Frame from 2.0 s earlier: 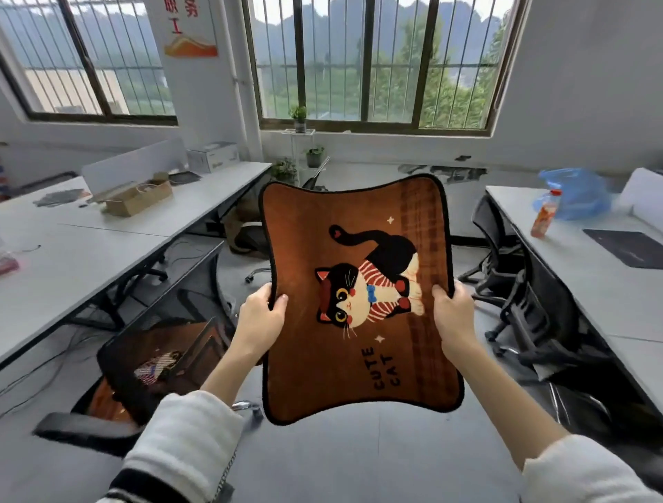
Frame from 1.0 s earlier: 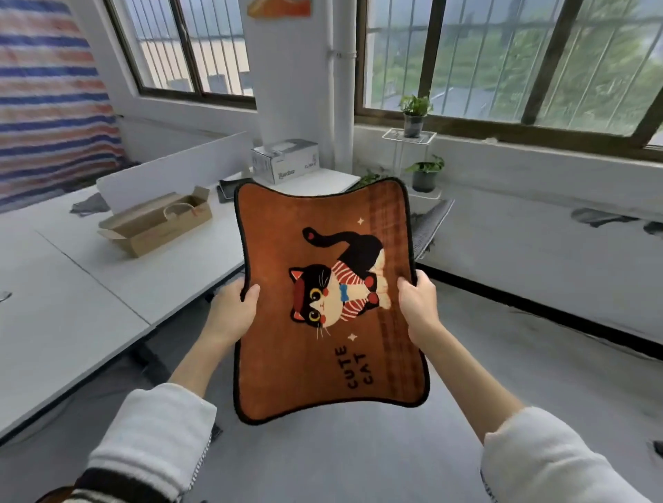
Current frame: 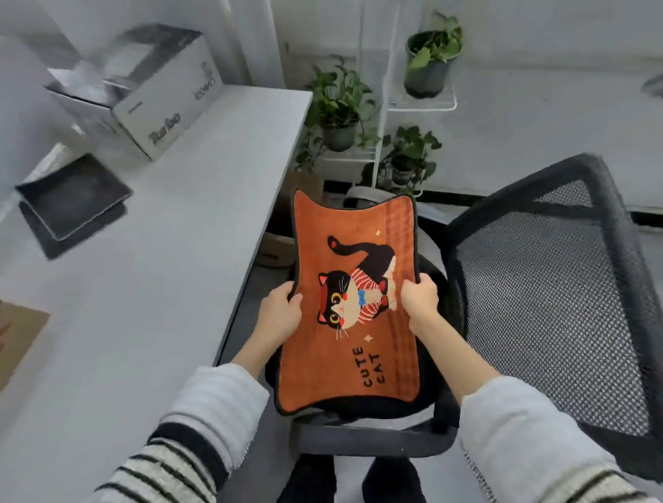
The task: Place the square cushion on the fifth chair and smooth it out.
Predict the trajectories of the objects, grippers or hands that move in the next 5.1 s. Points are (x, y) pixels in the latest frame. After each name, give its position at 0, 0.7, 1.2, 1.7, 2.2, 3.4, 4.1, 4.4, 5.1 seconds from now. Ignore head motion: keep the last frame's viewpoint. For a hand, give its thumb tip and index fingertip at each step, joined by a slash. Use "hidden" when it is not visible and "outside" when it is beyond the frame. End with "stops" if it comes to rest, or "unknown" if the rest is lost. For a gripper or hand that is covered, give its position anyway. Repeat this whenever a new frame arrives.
left hand: (297, 291)/(300, 284) (296, 296)/(292, 290) (300, 291)/(288, 280) (333, 258)/(327, 242) (362, 267)/(360, 251) (343, 320)/(345, 302) (331, 349)/(333, 329) (343, 368)/(344, 344) (331, 389)/(334, 361)
right hand: (407, 280)/(405, 275) (424, 313)/(433, 315) (414, 306)/(433, 299) (394, 271)/(405, 259) (375, 269)/(379, 254) (357, 320)/(361, 305) (375, 354)/(391, 340) (372, 363)/(389, 348) (344, 386)/(355, 357)

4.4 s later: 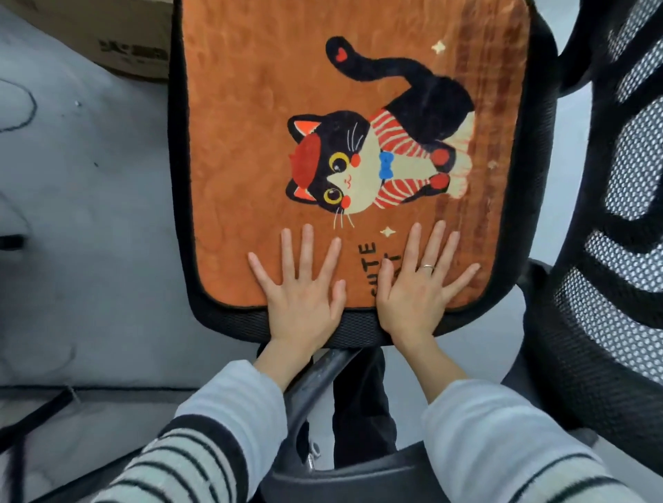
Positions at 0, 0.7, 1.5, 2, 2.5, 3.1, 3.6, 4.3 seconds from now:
orange square cat cushion: (350, 156) (350, 156) (349, 163) (355, 192) (349, 168) (322, 172) (315, 155) (373, 148)
left hand: (336, 277)/(331, 234) (320, 320)/(317, 269) (211, 270)/(207, 263) (210, 219)/(183, 213) (228, 295)/(226, 322) (222, 294)/(220, 293) (230, 238)/(193, 196) (212, 200)/(194, 156)
right hand: (389, 258)/(420, 225) (343, 313)/(356, 257) (403, 280)/(427, 264) (433, 307)/(445, 308) (486, 149)/(493, 130) (483, 121)/(471, 80) (424, 258)/(449, 256) (515, 202)/(544, 177)

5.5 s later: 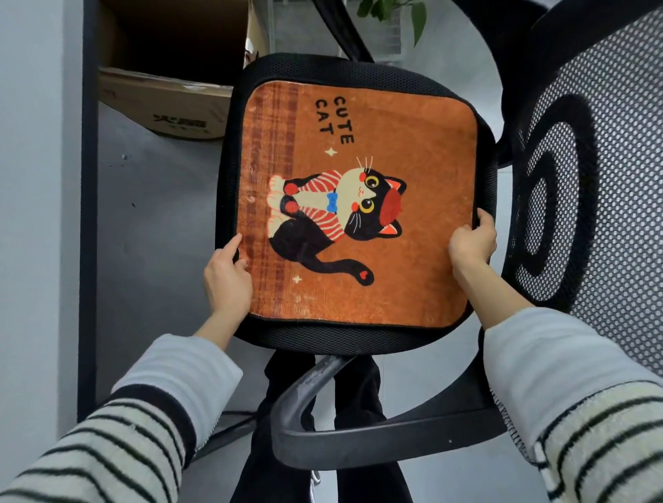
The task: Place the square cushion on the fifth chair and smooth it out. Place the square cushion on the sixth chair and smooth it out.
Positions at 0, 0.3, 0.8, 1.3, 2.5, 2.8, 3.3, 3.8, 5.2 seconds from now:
orange square cat cushion: (354, 205) (353, 204) (338, 206) (338, 206) (338, 206) hidden hidden hidden hidden
left hand: (238, 259)/(235, 233) (241, 261)/(236, 233) (268, 313)/(248, 280) (251, 321)/(246, 297) outside outside outside outside outside
right hand: (471, 228)/(481, 209) (463, 233)/(478, 209) (401, 313)/(433, 282) (388, 309)/(406, 290) outside outside outside outside outside

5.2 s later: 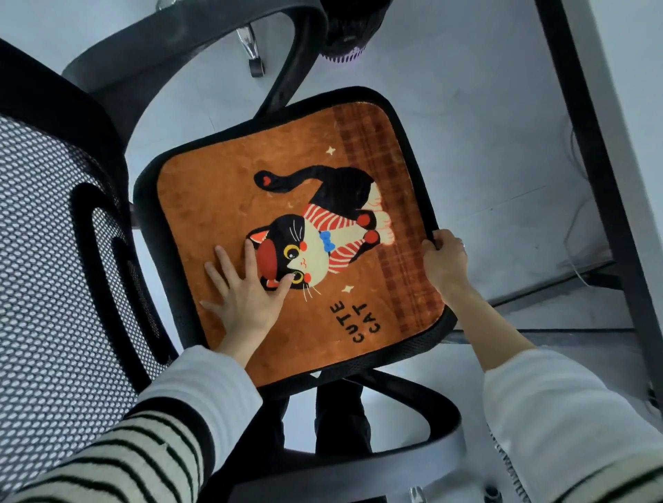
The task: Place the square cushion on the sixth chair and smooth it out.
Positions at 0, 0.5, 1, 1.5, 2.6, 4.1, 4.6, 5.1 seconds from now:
orange square cat cushion: (302, 244) (312, 231) (312, 231) (312, 231) (312, 231) hidden hidden hidden
left hand: (292, 275)/(246, 240) (305, 304)/(270, 261) (300, 331)/(287, 296) unknown
right hand: (428, 241)/(429, 232) (399, 293)/(402, 249) (414, 348)/(413, 332) unknown

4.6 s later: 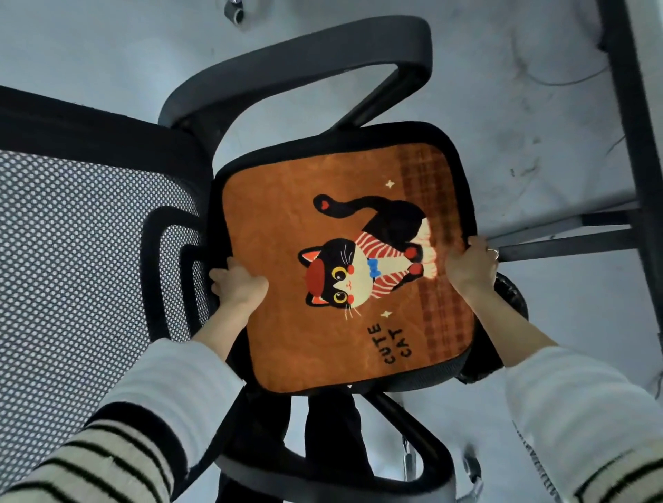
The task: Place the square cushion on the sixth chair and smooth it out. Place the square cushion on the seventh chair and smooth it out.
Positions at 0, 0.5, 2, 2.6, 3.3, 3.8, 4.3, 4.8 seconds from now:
orange square cat cushion: (350, 270) (349, 268) (346, 286) (346, 286) (346, 286) (346, 286) hidden hidden
left hand: (252, 278)/(234, 264) (260, 292)/(242, 258) (287, 362)/(291, 329) (29, 360)/(100, 273) unknown
right hand: (455, 249)/(471, 239) (460, 262)/(469, 245) (404, 375)/(435, 338) (272, 384)/(287, 347) unknown

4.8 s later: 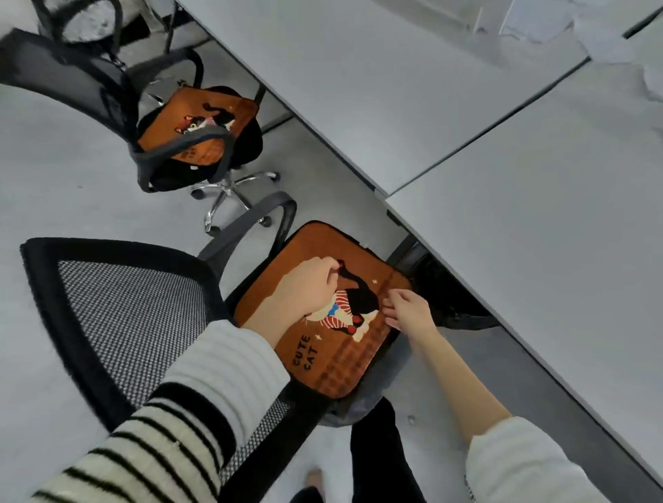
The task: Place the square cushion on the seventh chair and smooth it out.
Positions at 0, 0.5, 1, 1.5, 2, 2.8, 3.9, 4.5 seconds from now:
orange square cat cushion: (323, 309) (327, 305) (326, 309) (323, 300) (320, 286) (330, 302) (324, 310) (324, 311)
left hand: (334, 270)/(338, 259) (298, 295)/(291, 282) (274, 282)/(260, 264) (273, 272)/(270, 268) (288, 310)/(276, 311) (275, 318)/(249, 317) (273, 321)/(251, 311) (288, 322)/(257, 321)
right hand: (391, 290)/(386, 289) (386, 301)/(395, 305) (381, 307)/(409, 312) (375, 284)/(380, 275) (331, 231)/(326, 231) (363, 255)/(363, 252) stops

